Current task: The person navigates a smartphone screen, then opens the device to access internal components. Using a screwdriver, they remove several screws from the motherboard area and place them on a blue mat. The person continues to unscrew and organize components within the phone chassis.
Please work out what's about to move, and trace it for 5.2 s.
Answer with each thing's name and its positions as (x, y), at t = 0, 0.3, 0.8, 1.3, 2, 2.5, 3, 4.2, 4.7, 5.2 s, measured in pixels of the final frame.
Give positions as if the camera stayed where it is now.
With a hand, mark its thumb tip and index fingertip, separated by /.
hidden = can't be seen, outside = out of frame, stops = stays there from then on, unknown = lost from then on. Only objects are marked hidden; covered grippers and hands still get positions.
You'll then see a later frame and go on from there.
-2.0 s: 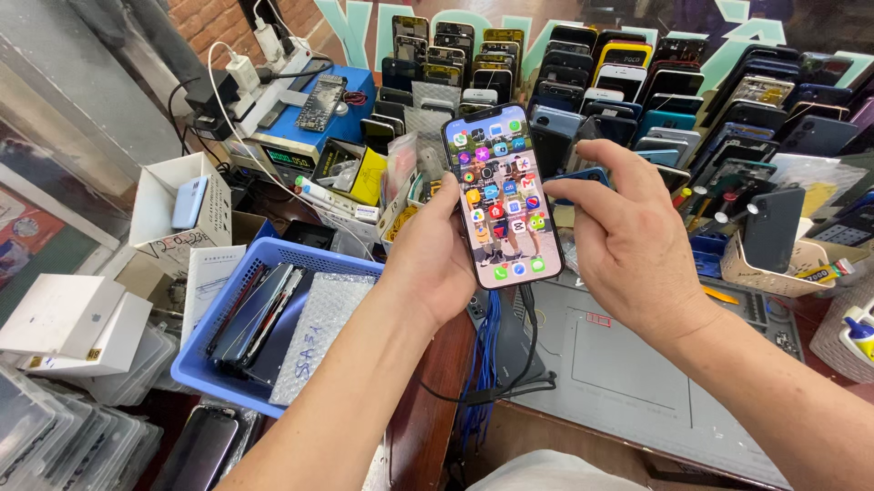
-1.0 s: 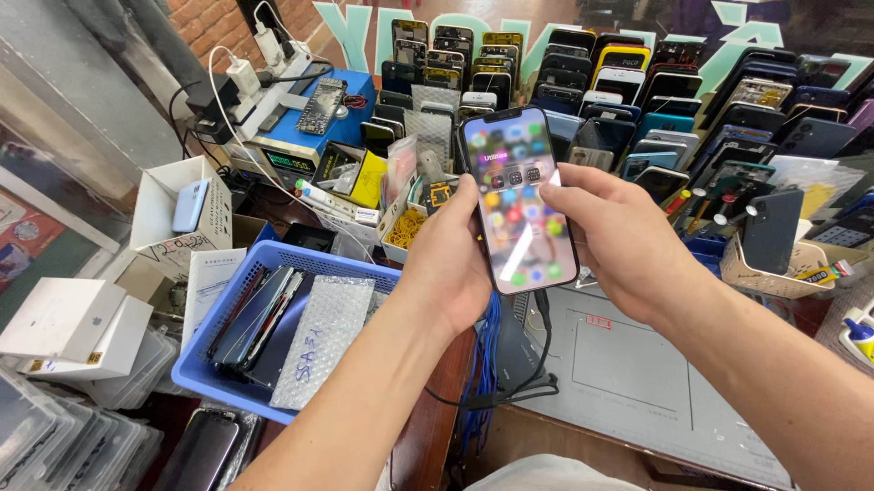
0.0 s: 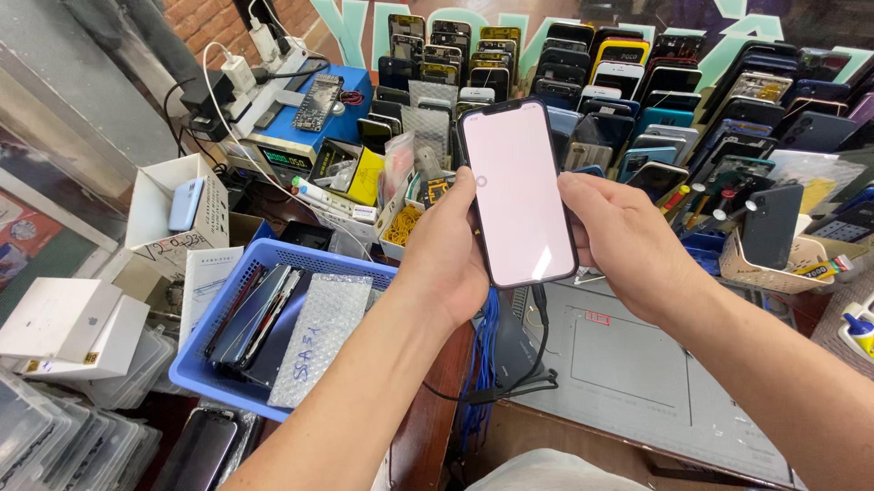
black smartphone body: (516, 194) (509, 188) (496, 183) (489, 182) (496, 183) (501, 183) (499, 181) (506, 173) (504, 168) (484, 168)
phone display panel: (516, 194) (509, 188) (496, 183) (489, 182) (496, 183) (501, 183) (499, 181) (506, 173) (504, 168) (484, 168)
black charging cable: (534, 366) (534, 366) (534, 366) (534, 366) (534, 366) (534, 366) (534, 366) (534, 366) (544, 352) (543, 347)
left hand: (462, 168)/(501, 171) (454, 166)/(494, 164) (442, 163)/(487, 159) (434, 159)/(481, 154) (440, 161)/(484, 157) (447, 159)/(491, 155) (442, 158)/(486, 154) (452, 153)/(489, 148) (448, 150)/(488, 143) (426, 158)/(455, 141)
right hand: (562, 180)/(538, 210) (571, 188)/(531, 192) (510, 254)/(518, 172) (547, 206)/(514, 183) (562, 194)/(520, 185) (571, 188)/(522, 187) (569, 187)/(519, 186) (582, 195)/(533, 201) (534, 274)/(535, 207) (525, 264)/(571, 161)

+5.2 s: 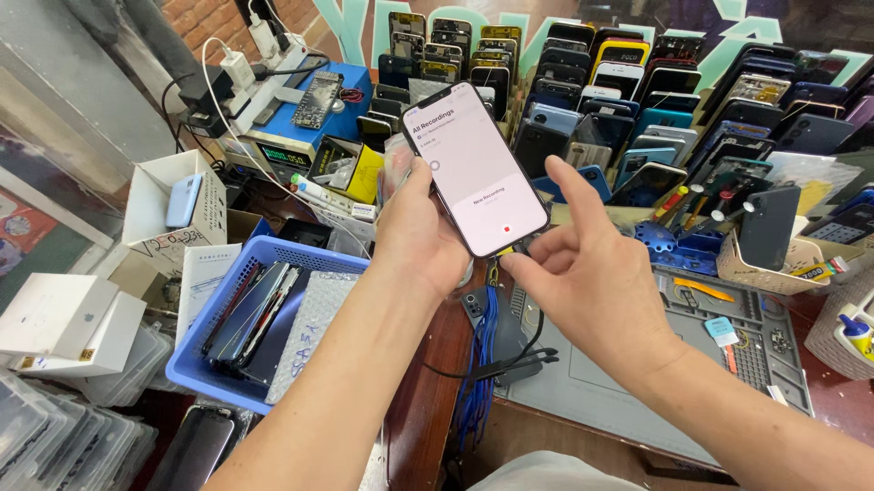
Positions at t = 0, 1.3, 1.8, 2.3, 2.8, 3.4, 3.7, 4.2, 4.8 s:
black smartphone body: (475, 169) (731, 265) outside outside outside outside outside outside outside
phone display panel: (475, 169) (731, 265) outside outside outside outside outside outside outside
black charging cable: (529, 346) (566, 427) hidden hidden hidden hidden hidden hidden hidden
left hand: (417, 158)/(447, 142) (678, 211)/(726, 231) outside outside outside outside outside outside outside
right hand: (514, 264)/(560, 162) (793, 277)/(785, 241) outside outside outside outside outside outside outside

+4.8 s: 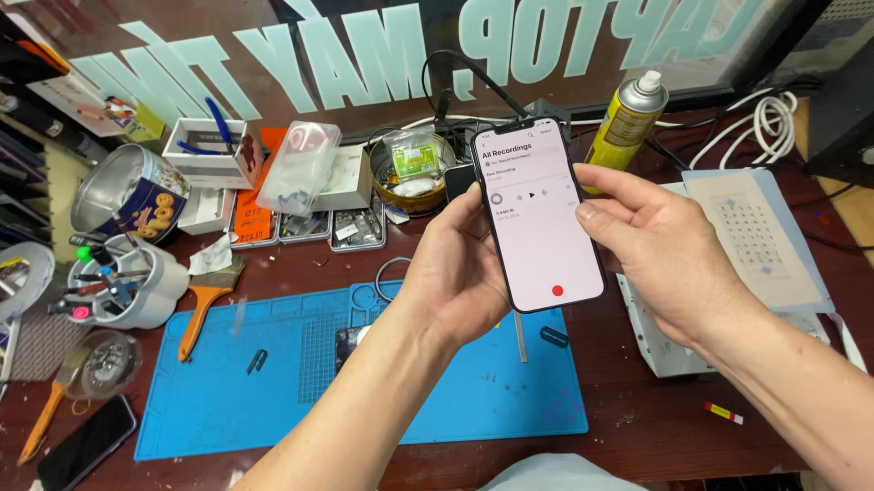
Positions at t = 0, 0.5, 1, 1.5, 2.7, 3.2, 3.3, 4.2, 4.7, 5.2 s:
black smartphone body: (537, 214) (551, 213) (538, 214) (516, 239) (529, 255) (552, 253) (576, 250) (784, 234) (772, 239) (759, 251)
phone display panel: (537, 214) (551, 213) (538, 214) (516, 239) (498, 244) (513, 241) (536, 236) (764, 176) (765, 185) (747, 193)
left hand: (478, 184)/(521, 184) (493, 186)/(528, 186) (477, 192)/(522, 193) (468, 213)/(495, 215) (526, 243)/(517, 243) (521, 224)/(537, 247) (547, 205)/(545, 238) (746, 196)/(751, 192) (745, 204)/(754, 201) (740, 217)/(730, 199)
right hand: (583, 213)/(572, 176) (600, 209)/(578, 174) (526, 196)/(518, 159) (545, 250)/(531, 246) (545, 282)/(515, 257) (584, 275)/(553, 261) (614, 272)/(582, 259) (785, 269)/(770, 272) (751, 275)/(774, 293) (798, 222)/(791, 198)

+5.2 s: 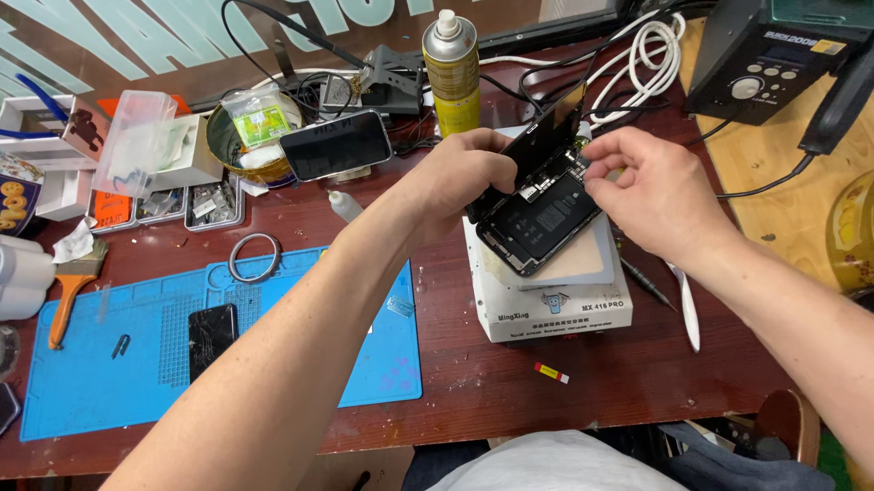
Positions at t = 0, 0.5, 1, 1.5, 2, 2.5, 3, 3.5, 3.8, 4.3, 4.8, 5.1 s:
phone display panel: (530, 153) (516, 148) (513, 144) (515, 144) (513, 143) (511, 144) (510, 141) (508, 144) stops
left hand: (513, 182)/(524, 159) (486, 191)/(500, 161) (485, 192)/(498, 162) (485, 191)/(499, 157) (483, 190)/(498, 159) (483, 189)/(498, 158) (481, 187)/(496, 154) (481, 188)/(496, 157) stops
right hand: (590, 183)/(589, 156) (566, 179)/(554, 141) (564, 180)/(541, 147) (556, 178)/(543, 155) (558, 180)/(549, 161) (556, 181)/(546, 159) (554, 174)/(545, 159) (556, 179)/(540, 157) (557, 178)/(540, 154) (559, 180)/(539, 156) (552, 181)/(554, 171) (550, 186)/(553, 174)

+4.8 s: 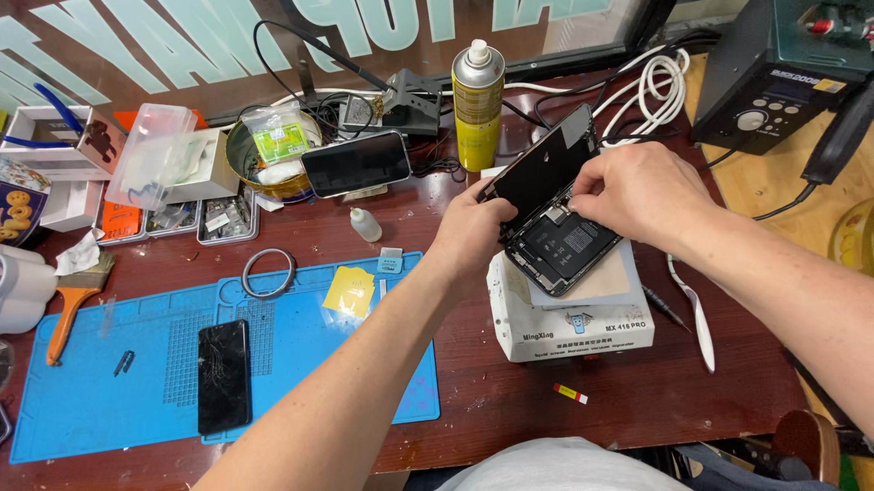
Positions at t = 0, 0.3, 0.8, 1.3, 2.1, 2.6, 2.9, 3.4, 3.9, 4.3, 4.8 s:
black smartphone body: (565, 241) (565, 243) (558, 247) (558, 246) (567, 243) (569, 241) (576, 233) (573, 237) (570, 239) (571, 240) (574, 225)
phone display panel: (539, 170) (537, 175) (538, 174) (540, 174) (544, 179) (543, 177) (542, 175) (542, 176) (539, 179) (538, 179) (501, 168)
left hand: (512, 211)/(523, 183) (513, 212)/(523, 187) (515, 214)/(526, 189) (515, 212)/(528, 189) (520, 215)/(531, 193) (519, 214)/(530, 194) (516, 213)/(526, 190) (517, 212)/(526, 188) (518, 215)/(529, 192) (518, 214)/(527, 190) (481, 198)/(491, 181)
right hand: (580, 206)/(581, 197) (578, 211)/(579, 200) (580, 199)/(589, 201) (571, 208)/(583, 205) (605, 207)/(595, 152) (602, 194)/(594, 162) (634, 163)/(632, 141) (608, 182)/(608, 178) (612, 178)/(616, 180) (606, 190)/(613, 179) (603, 182)/(600, 186)

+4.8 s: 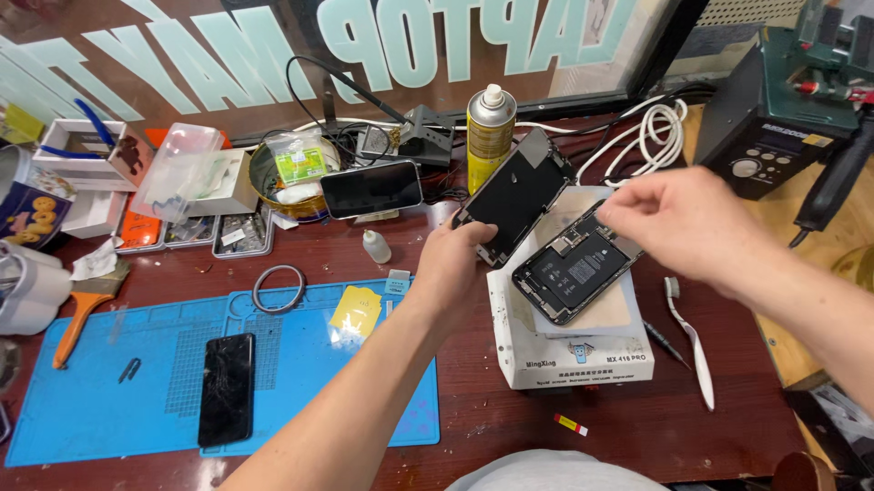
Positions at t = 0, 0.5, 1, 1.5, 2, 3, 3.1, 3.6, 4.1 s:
black smartphone body: (578, 265) (578, 265) (578, 265) (578, 265) (578, 265) (580, 247) (578, 240) (577, 242) (572, 246)
phone display panel: (512, 198) (319, 248) (166, 312) (158, 319) stops
left hand: (492, 224)/(502, 209) (316, 296)/(317, 274) (170, 335)/(164, 331) (159, 343)/(158, 354) (287, 305)/(286, 294) (512, 252)/(523, 260) (514, 258)/(526, 264) (547, 283)/(548, 278) (546, 290)/(534, 274)
right hand: (607, 217)/(604, 220) (383, 287)/(379, 256) (291, 329)/(306, 304) (332, 334)/(330, 312) (518, 270)/(512, 254) (643, 223)/(631, 213) (648, 211)/(633, 202) (603, 240)/(599, 226) (600, 237)/(595, 228)

